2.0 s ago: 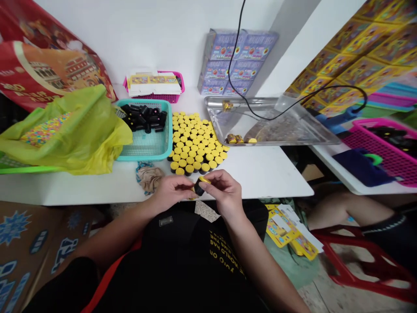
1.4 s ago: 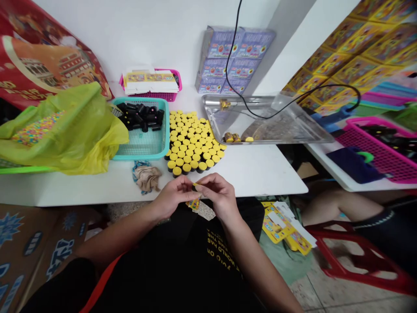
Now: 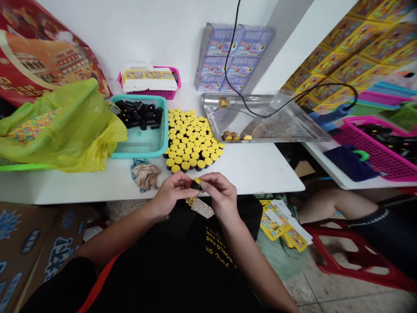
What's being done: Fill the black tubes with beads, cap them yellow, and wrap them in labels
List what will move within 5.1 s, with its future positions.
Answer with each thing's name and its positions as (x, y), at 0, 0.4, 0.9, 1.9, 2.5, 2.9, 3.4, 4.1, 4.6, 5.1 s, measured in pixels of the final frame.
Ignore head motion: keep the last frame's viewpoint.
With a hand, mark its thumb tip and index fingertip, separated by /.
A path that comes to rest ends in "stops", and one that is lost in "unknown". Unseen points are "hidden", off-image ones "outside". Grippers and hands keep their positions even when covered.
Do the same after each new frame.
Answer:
yellow printed label sleeve: (191, 198) (190, 197) (193, 189) (196, 176) (194, 176) (196, 178) stops
left hand: (198, 193)/(191, 185) (195, 184)/(195, 181) (196, 183)/(194, 176) (194, 172)/(196, 172) (194, 173)/(197, 178) (196, 174)/(198, 176) (196, 173)/(202, 181) (198, 177)/(197, 182) (196, 177)/(198, 176) (196, 175)/(201, 179)
right hand: (201, 183)/(201, 180) (193, 190)/(197, 182) (196, 192)/(196, 182) (199, 187)/(200, 175) (199, 189)/(194, 182) (198, 188)/(200, 176) (204, 191)/(197, 183) (199, 190)/(196, 181) stops

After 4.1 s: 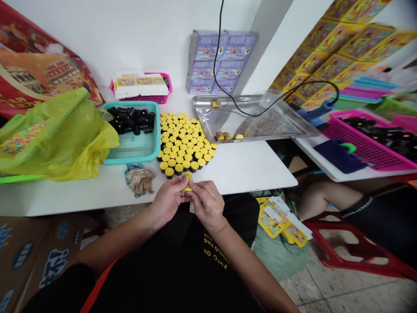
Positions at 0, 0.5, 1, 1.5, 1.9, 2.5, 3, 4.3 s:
left hand: (190, 178)/(189, 184) (189, 178)/(190, 177) (188, 177)/(194, 180) (188, 177)/(191, 179) (191, 178)/(193, 183) (192, 180)/(190, 179) (194, 180)/(190, 182) (151, 183)/(150, 181)

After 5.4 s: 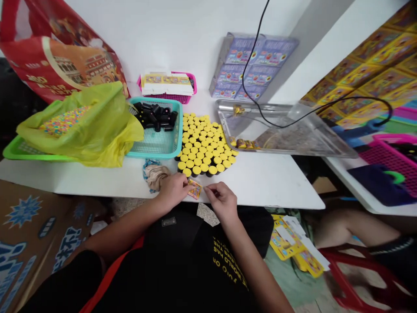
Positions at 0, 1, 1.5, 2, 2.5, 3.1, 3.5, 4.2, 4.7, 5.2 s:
black tube with yellow cap: (212, 172) (211, 171) (214, 177) (211, 186) (204, 189) (204, 189) (206, 187) (205, 192) stops
yellow printed label sleeve: (194, 189) (192, 188) (192, 188) (194, 189) (193, 189) (193, 192) (196, 196) (196, 198) (192, 199) (191, 196)
left hand: (192, 185)/(186, 187) (190, 184)/(183, 190) (192, 188)/(185, 188) (198, 192)/(193, 191) (200, 196)/(195, 193) (200, 196)/(199, 191) (200, 188)/(198, 188) (203, 191)/(202, 192) (203, 188)/(197, 191) (200, 186)/(200, 192)
right hand: (206, 187)/(206, 191) (210, 174)/(214, 170) (207, 176)/(217, 173) (207, 186)/(213, 179) (201, 187)/(205, 182) (198, 188)/(206, 182) (200, 184)/(208, 182) unknown

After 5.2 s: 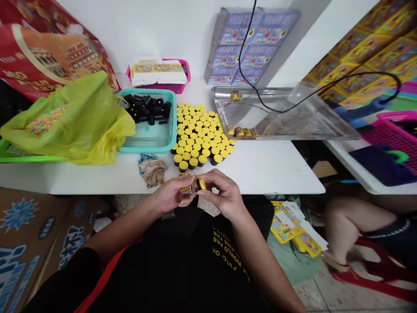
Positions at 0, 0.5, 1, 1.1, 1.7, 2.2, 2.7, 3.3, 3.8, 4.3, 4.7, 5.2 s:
black tube with yellow cap: (199, 185) (203, 181) (202, 177) (202, 177) (204, 176) (203, 177) (205, 177) stops
yellow printed label sleeve: (188, 189) (200, 177) (202, 173) (201, 173) (203, 171) (203, 173) (205, 173) stops
left hand: (196, 178)/(197, 184) (199, 167)/(200, 174) (202, 165)/(203, 168) (202, 164)/(202, 168) (201, 164)/(203, 170) (203, 168)/(203, 172) (204, 169)/(205, 172) (203, 168)/(203, 173) (206, 172)/(205, 176) stops
right hand: (198, 191)/(196, 179) (201, 186)/(204, 172) (205, 182)/(202, 171) (205, 182)/(202, 170) (205, 183)/(205, 172) (205, 184)/(201, 175) (204, 184)/(205, 173) (205, 184)/(206, 175) (207, 184)/(205, 179) (211, 183)/(207, 180) (210, 183)/(208, 174) (208, 184)/(207, 174)

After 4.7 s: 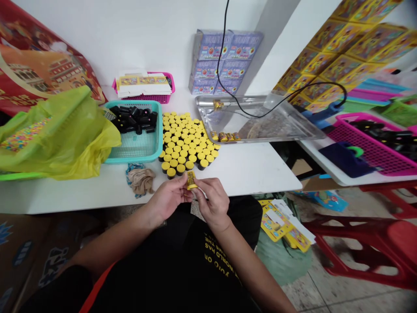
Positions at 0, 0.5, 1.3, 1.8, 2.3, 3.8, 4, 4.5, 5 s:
black tube with yellow cap: (191, 182) (191, 183) (250, 130) (243, 137) stops
yellow printed label sleeve: (190, 179) (190, 179) (249, 129) (242, 136) stops
black tube with yellow cap: (203, 164) (203, 164) (203, 164) (203, 164) (203, 164) (189, 184) stops
left hand: (190, 175)/(193, 182) (192, 177)/(192, 181) (178, 179)/(174, 181) (151, 185)/(151, 180) (179, 185)/(173, 188) (184, 191)/(180, 191) (185, 194)/(184, 189) (185, 191)/(185, 187) (184, 187)/(186, 189)
right hand: (196, 188)/(193, 180) (194, 189)/(193, 179) (246, 132)/(253, 129) (231, 171)/(232, 173) (191, 189)/(193, 191) (189, 182)/(197, 179) (187, 182)/(194, 180) (185, 182)/(194, 179) (185, 185)/(193, 181)

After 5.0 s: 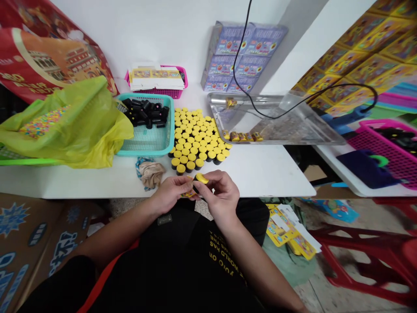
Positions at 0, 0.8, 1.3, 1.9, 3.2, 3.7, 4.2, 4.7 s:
yellow printed label sleeve: (190, 192) (192, 200) (188, 191) (191, 198) (205, 175) (205, 177) (204, 176) (200, 176)
left hand: (196, 184)/(195, 187) (200, 192)/(199, 192) (201, 197)/(195, 191) (197, 188)/(194, 191) (204, 168)/(206, 171) (206, 170)/(207, 173) (206, 172)/(205, 179) (205, 172)/(197, 178)
right hand: (197, 182)/(205, 179) (202, 186)/(207, 186) (198, 186)/(195, 183) (204, 185)/(197, 177) (206, 185)/(209, 173) (207, 187)/(209, 176) (209, 186)/(208, 180) (204, 185)/(201, 178)

